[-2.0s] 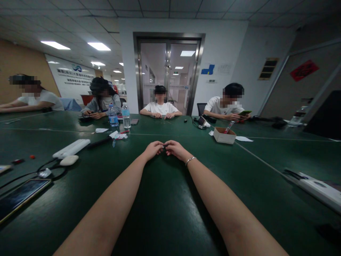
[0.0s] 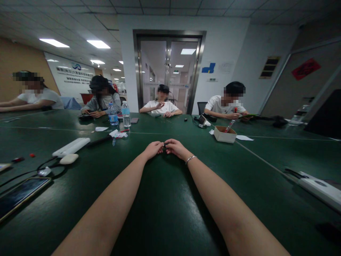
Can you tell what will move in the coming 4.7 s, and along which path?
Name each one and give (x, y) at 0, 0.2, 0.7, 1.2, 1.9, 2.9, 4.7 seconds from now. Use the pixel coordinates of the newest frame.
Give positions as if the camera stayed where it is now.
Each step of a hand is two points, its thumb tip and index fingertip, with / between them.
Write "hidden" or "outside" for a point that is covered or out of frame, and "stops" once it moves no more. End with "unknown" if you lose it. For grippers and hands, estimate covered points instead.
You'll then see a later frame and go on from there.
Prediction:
right hand: (165, 147)/(165, 143) (165, 147)/(165, 143) (166, 147)/(165, 143) (165, 147)/(165, 143) (165, 146)/(165, 143) (160, 152)/(161, 144) (163, 160)/(162, 156)

